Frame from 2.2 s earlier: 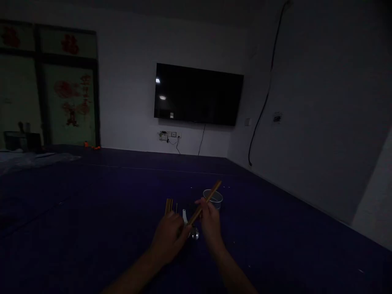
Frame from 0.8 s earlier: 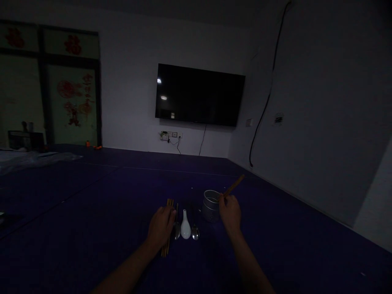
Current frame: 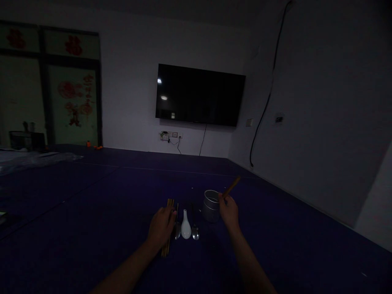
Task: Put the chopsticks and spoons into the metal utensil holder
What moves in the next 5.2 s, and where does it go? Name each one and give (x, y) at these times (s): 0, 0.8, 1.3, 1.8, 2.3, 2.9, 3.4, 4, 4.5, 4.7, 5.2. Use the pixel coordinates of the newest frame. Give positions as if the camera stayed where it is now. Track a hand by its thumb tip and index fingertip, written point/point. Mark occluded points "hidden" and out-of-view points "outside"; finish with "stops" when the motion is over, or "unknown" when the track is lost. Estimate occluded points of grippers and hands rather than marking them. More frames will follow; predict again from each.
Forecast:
left hand: (175, 212)/(176, 212) (174, 212)/(175, 213) (175, 212)/(176, 211) (174, 212)/(175, 213) (168, 216)/(164, 220) (167, 216)/(164, 221) (166, 218)/(164, 222) (167, 219)/(164, 225) (166, 220)/(163, 224) (165, 220)/(162, 224) (165, 215)/(161, 222)
right hand: (219, 193)/(217, 197) (224, 192)/(218, 200) (223, 192)/(217, 202) (226, 197)/(232, 195) (186, 214)/(188, 223) (184, 223)/(184, 227) (185, 224)/(185, 227) (185, 224)/(183, 225) (185, 224)/(183, 227) (185, 224)/(184, 227) (183, 221)/(182, 225)

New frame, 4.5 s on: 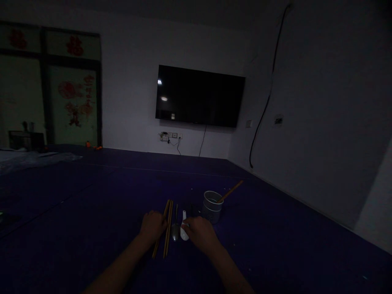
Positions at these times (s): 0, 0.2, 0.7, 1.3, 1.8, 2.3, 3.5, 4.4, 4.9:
pair of wooden chopsticks: (160, 229) (161, 228) (160, 225) (181, 228) (242, 196) (233, 192) (227, 194) stops
left hand: (165, 221)/(162, 225) (164, 221)/(161, 225) (164, 216)/(160, 223) (185, 223)/(180, 230) (178, 218)/(176, 225) (179, 218)/(176, 227) (177, 216)/(174, 226) (169, 215)/(166, 224) (170, 219)/(166, 226)
right hand: (184, 225)/(182, 228) (184, 225)/(183, 228) (182, 223)/(181, 226) (184, 208)/(182, 222) (233, 195)/(227, 194) (227, 193)/(223, 199) (225, 197)/(221, 202) (229, 197)/(224, 200) (183, 226)/(186, 232)

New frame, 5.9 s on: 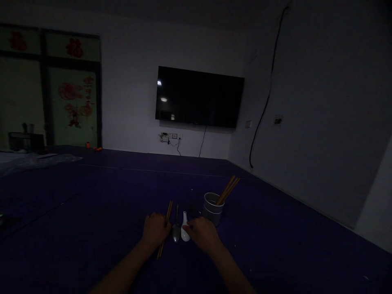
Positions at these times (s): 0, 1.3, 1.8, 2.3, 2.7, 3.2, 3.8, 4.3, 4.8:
pair of wooden chopsticks: (165, 230) (161, 230) (160, 229) (159, 230) (159, 229) (158, 229) (156, 229) (174, 222) (183, 228)
left hand: (169, 222)/(164, 227) (165, 222)/(163, 226) (163, 222)/(161, 224) (162, 221)/(160, 223) (162, 222)/(159, 223) (162, 222)/(159, 223) (158, 222)/(157, 225) (178, 209)/(180, 217) (185, 218)/(187, 230)
right hand: (184, 226)/(188, 232) (185, 225)/(188, 233) (185, 225)/(188, 232) (185, 225)/(187, 232) (185, 225)/(188, 232) (185, 225)/(188, 232) (185, 226)/(188, 233) (182, 214)/(183, 229) (184, 210)/(184, 223)

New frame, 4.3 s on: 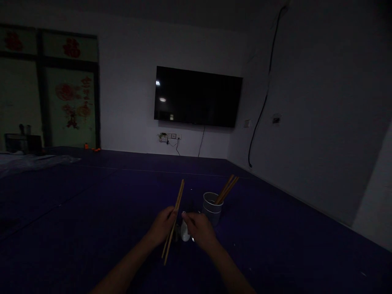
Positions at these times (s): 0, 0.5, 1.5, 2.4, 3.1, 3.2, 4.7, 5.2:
pair of wooden chopsticks: (174, 221) (184, 227) (236, 194) (227, 196) stops
metal spoon: (176, 231) (176, 231) (176, 231) (176, 231) (176, 231) (176, 231) (175, 225) (172, 220)
left hand: (178, 209)/(180, 217) (185, 217)/(188, 229) (167, 208)/(167, 220) (168, 209)/(167, 222) (172, 213)/(169, 224) (175, 216)/(170, 226) (178, 228)/(172, 231) (175, 218)/(173, 227)
right hand: (182, 214)/(183, 229) (184, 210)/(185, 222) (230, 193)/(227, 200) (222, 197)/(222, 206) (217, 201)/(213, 198) (198, 206)/(194, 208) (184, 229)/(183, 224) (185, 225)/(184, 223)

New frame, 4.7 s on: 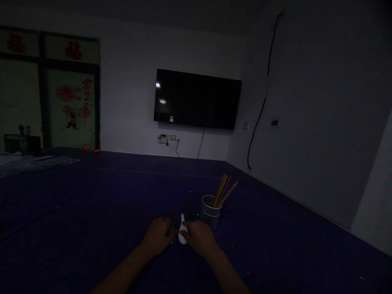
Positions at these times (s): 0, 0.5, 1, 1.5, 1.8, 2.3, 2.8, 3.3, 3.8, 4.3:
metal spoon: (173, 228) (170, 222) (189, 219) (233, 199) (225, 203) (219, 204) hidden hidden hidden hidden
left hand: (176, 231)/(170, 234) (173, 221)/(171, 229) (184, 234)/(182, 240) (183, 233)/(181, 239) (181, 232)/(180, 237) (181, 232)/(180, 236) (181, 232)/(179, 237) (175, 222)/(173, 230) stops
right hand: (182, 232)/(181, 227) (183, 228)/(182, 225) (193, 204)/(188, 213) (236, 198)/(229, 198) (228, 198)/(223, 202) (220, 203)/(218, 203) (224, 198)/(228, 196) (181, 229)/(185, 228) (179, 235)/(187, 236) (181, 234)/(182, 237)

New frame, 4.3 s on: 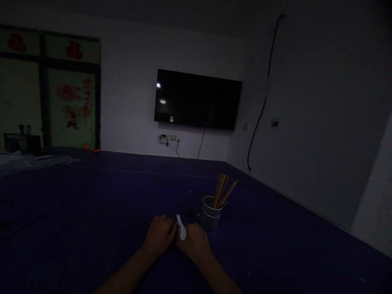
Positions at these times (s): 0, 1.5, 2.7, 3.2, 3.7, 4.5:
white ceramic spoon: (181, 229) (219, 201) (216, 206) (211, 205) (205, 200) (205, 202)
right hand: (180, 235)/(181, 238) (219, 203)/(217, 200) (214, 204)/(211, 208) (207, 205)/(207, 209) (202, 204)/(202, 203) (189, 239)/(193, 234)

